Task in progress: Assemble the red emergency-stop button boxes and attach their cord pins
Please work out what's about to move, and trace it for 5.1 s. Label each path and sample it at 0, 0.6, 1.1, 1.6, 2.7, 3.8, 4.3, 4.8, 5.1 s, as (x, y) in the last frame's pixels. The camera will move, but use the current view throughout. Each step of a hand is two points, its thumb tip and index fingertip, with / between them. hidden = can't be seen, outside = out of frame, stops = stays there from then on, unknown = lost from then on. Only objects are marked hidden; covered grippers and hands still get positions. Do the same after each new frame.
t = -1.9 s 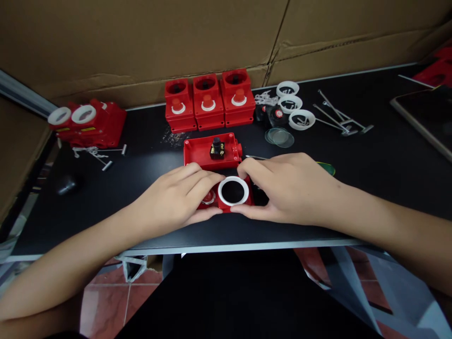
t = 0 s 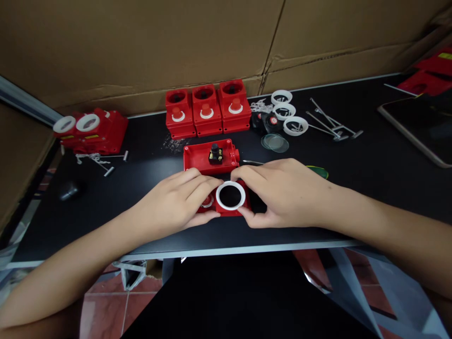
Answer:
right hand: (243, 201)/(240, 187) (240, 201)/(238, 190) (233, 206)/(242, 187) (240, 205)/(239, 190) (236, 206)/(241, 188) (236, 206)/(241, 189) (233, 207)/(237, 190) (230, 209)/(243, 189) (228, 209)/(240, 187)

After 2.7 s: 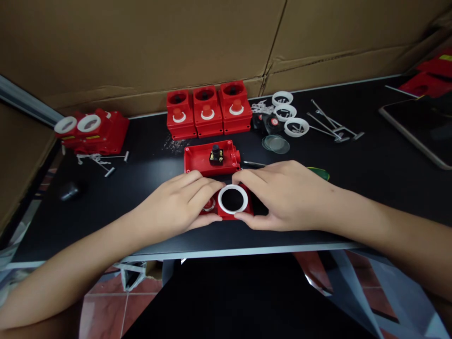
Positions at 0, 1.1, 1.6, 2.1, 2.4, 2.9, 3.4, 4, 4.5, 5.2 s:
left hand: (225, 217)/(220, 190) (226, 217)/(220, 191) (225, 218)/(219, 189) (226, 219)/(221, 191) (226, 217)/(222, 189) (224, 218)/(224, 189) (221, 215)/(225, 187) (220, 214)/(223, 189) (221, 214)/(221, 191) (196, 174)/(191, 147)
right hand: (237, 207)/(242, 189) (237, 207)/(242, 190) (234, 208)/(238, 191) (231, 211)/(243, 190) (229, 210)/(241, 188) (241, 184)/(247, 180) (255, 163)/(247, 160) (245, 179)/(242, 179) (274, 122)/(277, 116) (274, 116)/(280, 116)

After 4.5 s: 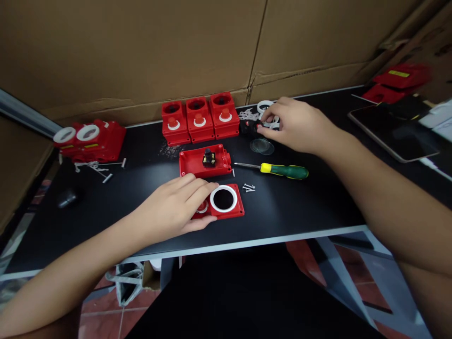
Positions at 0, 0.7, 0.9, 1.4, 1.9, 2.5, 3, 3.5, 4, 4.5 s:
black button pad with red label: hidden hidden (259, 120) (233, 148) (227, 165) (225, 175) (227, 158) (215, 145) (210, 154) (220, 157)
black button pad with red label: hidden hidden hidden (228, 146) (222, 165) (217, 173) (210, 174) (168, 146) (171, 162) hidden
left hand: (216, 212)/(215, 190) (192, 177)/(186, 153) (194, 178)/(188, 153) (201, 189)/(218, 168) (204, 195)/(228, 178) (204, 199)/(231, 182) (200, 197)/(221, 186) (159, 143)/(168, 144) (163, 165)/(152, 178) (190, 175)/(192, 177)
right hand: (260, 128)/(262, 122) (259, 123)/(265, 122) (263, 119)/(265, 118) (237, 151)/(237, 147) (231, 170)/(232, 165) (221, 194)/(229, 172) (234, 164)/(234, 163) (233, 150)/(231, 152) (229, 155)/(221, 156) (273, 127)/(268, 128)

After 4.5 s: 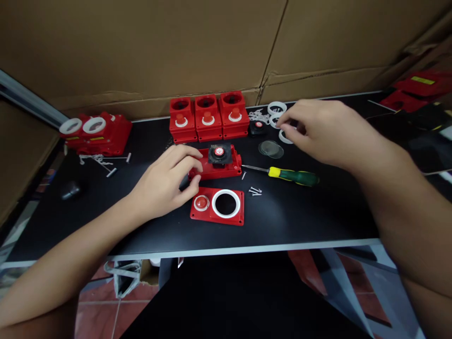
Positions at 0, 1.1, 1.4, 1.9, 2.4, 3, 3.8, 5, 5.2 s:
red cover plate with indicator lamp: (218, 205) (218, 205) (218, 205) (218, 205) (218, 205) (220, 208) (218, 215) (222, 160) (220, 157)
white threaded ring: (226, 203) (226, 203) (226, 203) (226, 203) (226, 203) (226, 203) (226, 212) (222, 149) (223, 147)
red box base with switch: (215, 163) (218, 165) (222, 169) (222, 170) (222, 170) (223, 177) stops
clear round disc: (269, 148) (268, 140) (242, 148) (230, 157) stops
left hand: (195, 174)/(198, 176) (199, 178)/(202, 159) (202, 181)/(208, 165) (202, 181)/(213, 160) (202, 181)/(214, 158) (212, 202)/(215, 190) (203, 227)/(218, 196) (210, 187)/(183, 161) (210, 181)/(183, 161)
right hand: (284, 130)/(278, 130) (269, 151)/(271, 142) (245, 161)/(241, 151) (237, 168)/(230, 160) (237, 166)/(229, 159) (254, 148)/(247, 140) (254, 152)/(247, 143) (241, 180)/(234, 130) (240, 175)/(235, 130)

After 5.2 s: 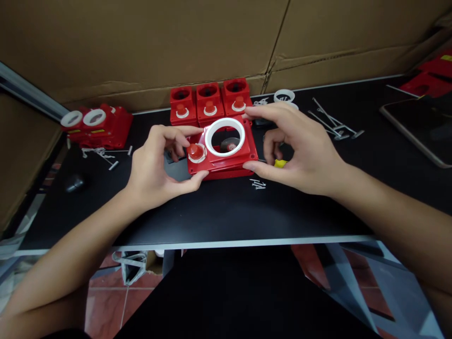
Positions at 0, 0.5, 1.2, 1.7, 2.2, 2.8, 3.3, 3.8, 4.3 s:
red cover plate with indicator lamp: (222, 149) (226, 149) (228, 154) (227, 157) (225, 159) stops
white threaded ring: (225, 137) (231, 138) (234, 144) (233, 146) (231, 148) (230, 150) (231, 150) (228, 150) (227, 150)
left hand: (211, 174)/(182, 153) (207, 168)/(193, 150) (210, 171)/(200, 155) (210, 173)/(227, 150) (208, 174)/(229, 152) (208, 174)/(231, 154) (206, 174)/(228, 155) (211, 185)/(207, 134) (204, 179)/(208, 137)
right hand: (242, 167)/(237, 119) (245, 165)/(239, 128) (242, 173)/(236, 136) (243, 173)/(234, 142) (241, 176)/(233, 144) (243, 175)/(234, 146) (241, 178)/(234, 149) (245, 177)/(237, 140) (289, 122)/(287, 127)

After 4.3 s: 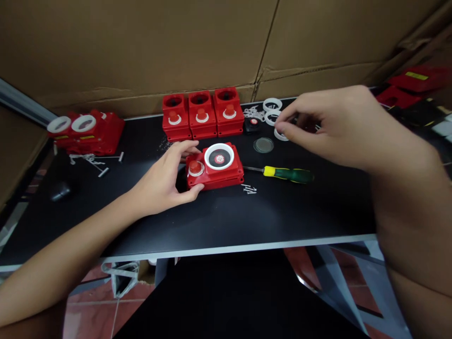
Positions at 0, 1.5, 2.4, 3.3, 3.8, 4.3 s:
small silver screw: hidden (249, 161) (242, 168) stops
green and yellow screwdriver: (282, 173) (282, 173) hidden (284, 173) (298, 130) (309, 123)
right hand: (276, 131)/(275, 134) (253, 164)/(254, 166) (241, 172)/(244, 169) (292, 183)/(295, 163) (287, 145)/(293, 130) (358, 106)/(305, 116)

